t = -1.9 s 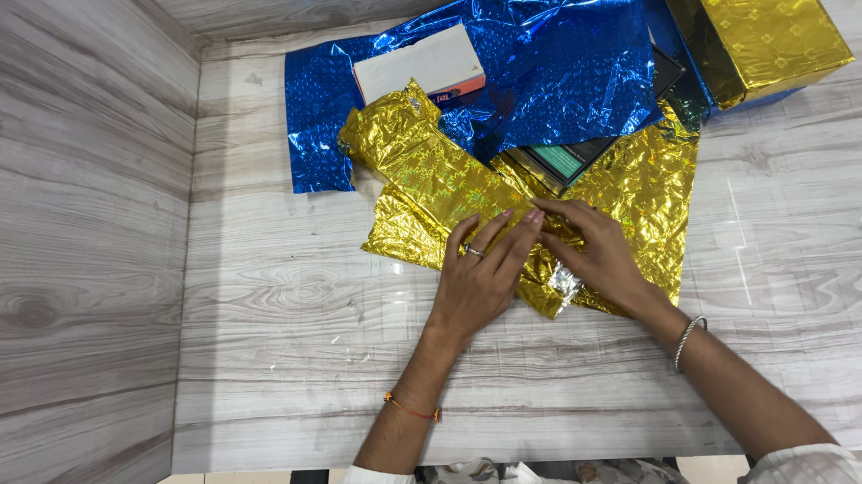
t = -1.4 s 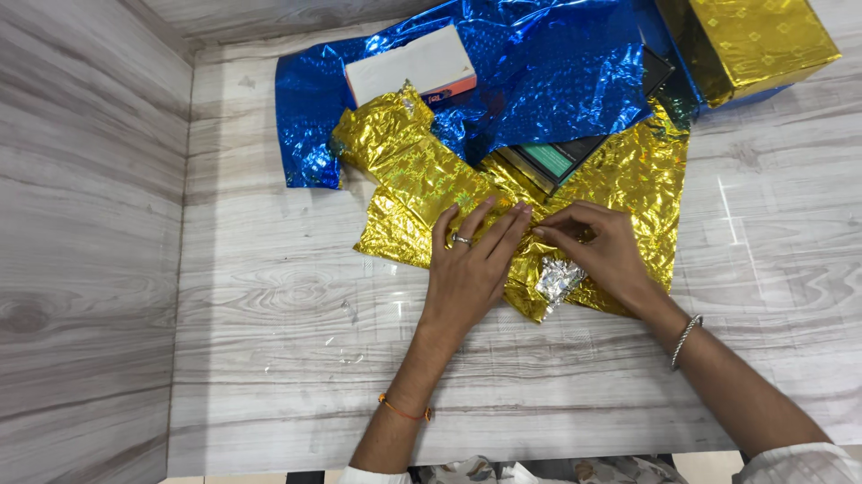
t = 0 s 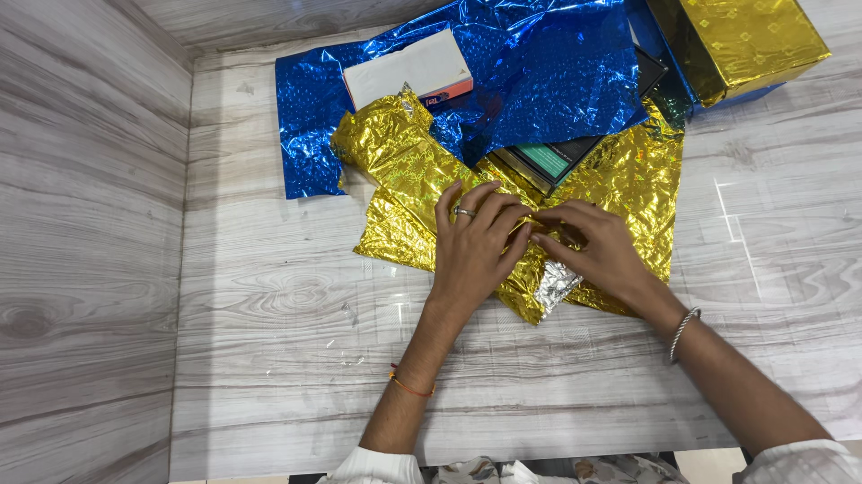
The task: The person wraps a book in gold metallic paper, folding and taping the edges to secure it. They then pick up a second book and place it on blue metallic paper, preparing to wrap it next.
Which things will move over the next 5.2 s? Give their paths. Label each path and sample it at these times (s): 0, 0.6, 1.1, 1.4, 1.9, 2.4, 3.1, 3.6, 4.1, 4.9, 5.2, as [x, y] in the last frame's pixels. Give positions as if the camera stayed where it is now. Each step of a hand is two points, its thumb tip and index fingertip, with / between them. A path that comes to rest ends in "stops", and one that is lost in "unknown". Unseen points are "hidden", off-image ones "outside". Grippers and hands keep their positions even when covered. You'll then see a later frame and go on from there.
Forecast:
left hand: [528, 228]/[523, 213] [524, 231]/[524, 216] [530, 232]/[526, 217] [527, 235]/[525, 217] [525, 235]/[526, 216] [526, 234]/[526, 214] [524, 232]/[525, 211] [469, 294]/[491, 270] [488, 282]/[484, 278] [496, 276]/[495, 273] [499, 276]/[487, 274]
right hand: [535, 239]/[536, 219] [535, 258]/[534, 243] [524, 284]/[525, 263] [537, 292]/[522, 275] [525, 270]/[524, 259] [533, 292]/[527, 264] [523, 274]/[526, 260] [522, 277]/[529, 262] [519, 276]/[526, 262] [519, 277]/[521, 266] [519, 275]/[523, 274]

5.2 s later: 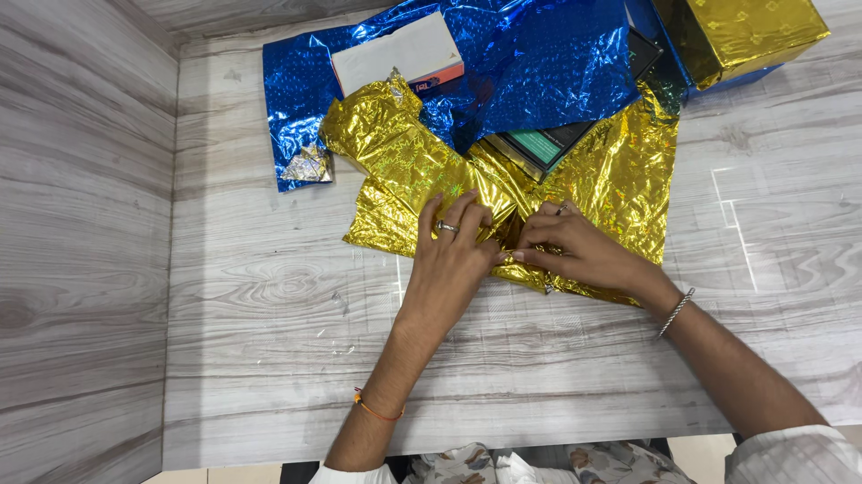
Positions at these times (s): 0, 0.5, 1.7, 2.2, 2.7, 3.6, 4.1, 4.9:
left hand: [497, 264]/[484, 262] [524, 296]/[532, 270] [516, 275]/[508, 259] [518, 276]/[508, 254] [519, 278]/[511, 251] [517, 276]/[512, 251] [515, 281]/[511, 251] [497, 272]/[500, 264]
right hand: [517, 263]/[521, 262] [522, 255]/[530, 252] [523, 244]/[531, 234] [523, 241]/[531, 193] [522, 242]/[540, 222] [526, 231]/[530, 222] [527, 233]/[529, 223] [531, 228]/[523, 208]

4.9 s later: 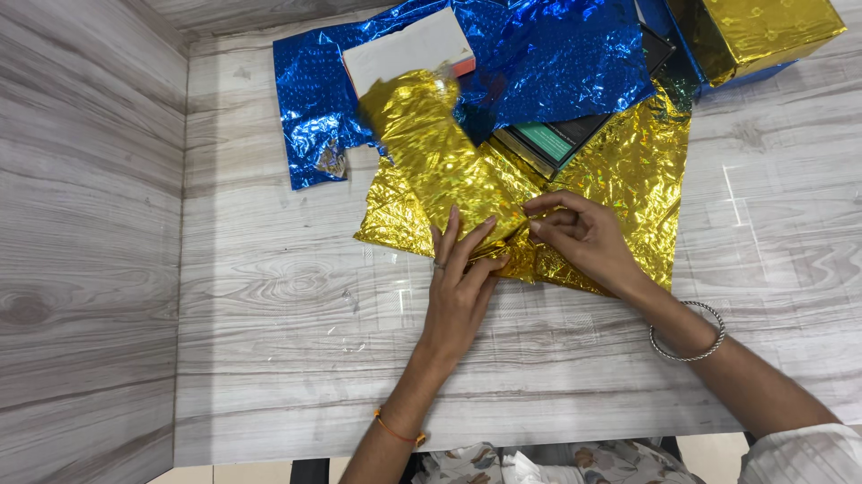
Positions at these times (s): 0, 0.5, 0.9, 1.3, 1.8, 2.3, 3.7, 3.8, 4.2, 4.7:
gold foil-wrapped book: [442, 164] [451, 160] [452, 158] [458, 158] [458, 157] [455, 155] [443, 157] stops
left hand: [502, 271]/[505, 264] [499, 272]/[502, 261] [501, 272]/[500, 260] [500, 268]/[477, 236] [499, 253]/[480, 224] [497, 252]/[472, 220] [514, 274]/[485, 230] [512, 277]/[497, 239] [520, 270]/[490, 220] [519, 268]/[491, 221]
right hand: [537, 228]/[528, 207] [535, 239]/[540, 228] [517, 283]/[514, 233] [523, 257]/[516, 245] [519, 238]/[511, 226] [503, 234]/[498, 223] [447, 199]/[457, 187] [417, 243]/[419, 225] [375, 352]/[353, 331] [368, 359]/[368, 351]

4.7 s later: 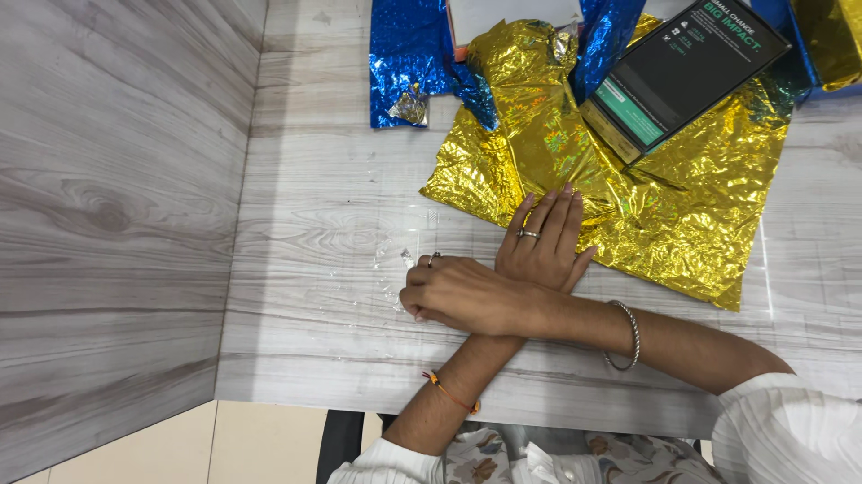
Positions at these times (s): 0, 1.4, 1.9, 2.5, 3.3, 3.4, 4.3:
gold foil-wrapped book: [535, 118] [543, 115] [542, 118] [545, 117] [545, 120] [545, 122] [518, 139]
left hand: [592, 250]/[575, 196] [612, 279]/[582, 193] [614, 272]/[587, 210] [610, 269]/[587, 208] [611, 269]/[587, 209] [610, 270]/[586, 209] [537, 232]/[487, 192]
right hand: [424, 314]/[425, 306] [583, 188]/[583, 177] [578, 186]/[582, 174] [573, 174]/[577, 149] [573, 184]/[576, 149] [572, 174]/[577, 147] [532, 223]/[561, 92]

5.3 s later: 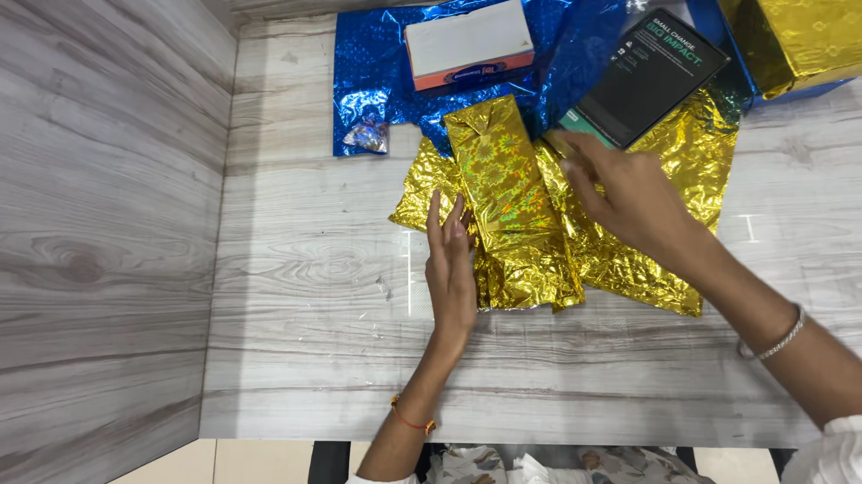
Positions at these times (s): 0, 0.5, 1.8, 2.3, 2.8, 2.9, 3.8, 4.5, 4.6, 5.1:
gold foil-wrapped book: [508, 196] [491, 177] [486, 161] [492, 169] [493, 167] [493, 168] [490, 166] [492, 161] [491, 162] [476, 171]
left hand: [452, 227]/[432, 191] [453, 224]/[430, 188] [441, 221]/[435, 194] [459, 255]/[491, 203] [463, 252]/[488, 196] [463, 252]/[488, 197] [483, 240]/[489, 200] [502, 238]/[498, 216] [500, 237]/[498, 216] [509, 239]/[502, 227]
right hand: [571, 177]/[563, 125] [540, 196]/[533, 157] [494, 261]/[509, 221] [518, 283]/[518, 278] [514, 254]/[516, 228] [523, 257]/[520, 237] [498, 273]/[513, 226] [537, 222]/[543, 213] [539, 223]/[547, 213] [528, 235]/[537, 224]

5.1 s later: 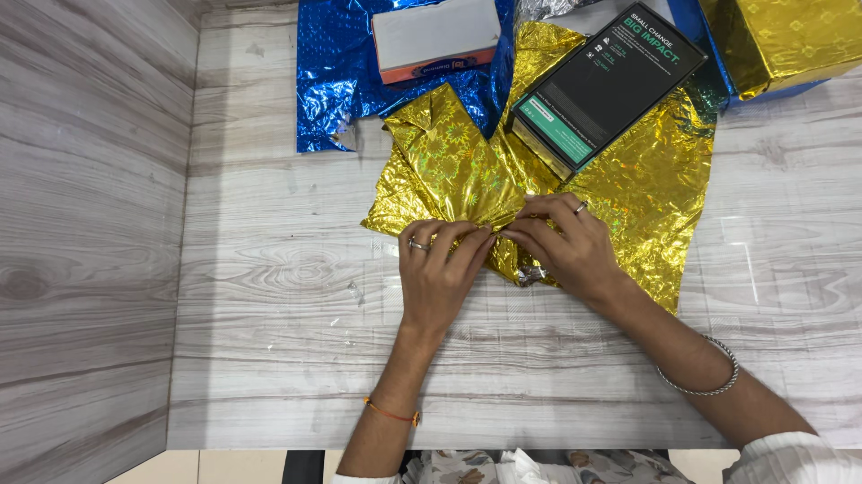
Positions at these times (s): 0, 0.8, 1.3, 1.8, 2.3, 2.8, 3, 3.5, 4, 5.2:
left hand: [489, 240]/[482, 228] [492, 231]/[476, 233] [504, 225]/[476, 231] [504, 221]/[472, 226] stops
right hand: [509, 236]/[518, 225] [515, 227]/[529, 202] [525, 237]/[530, 202] [527, 238]/[537, 228] [526, 235]/[529, 225] [531, 216]/[534, 212] [527, 222]/[539, 210] [524, 240]/[525, 220] [523, 251]/[517, 240] [511, 270]/[504, 254]

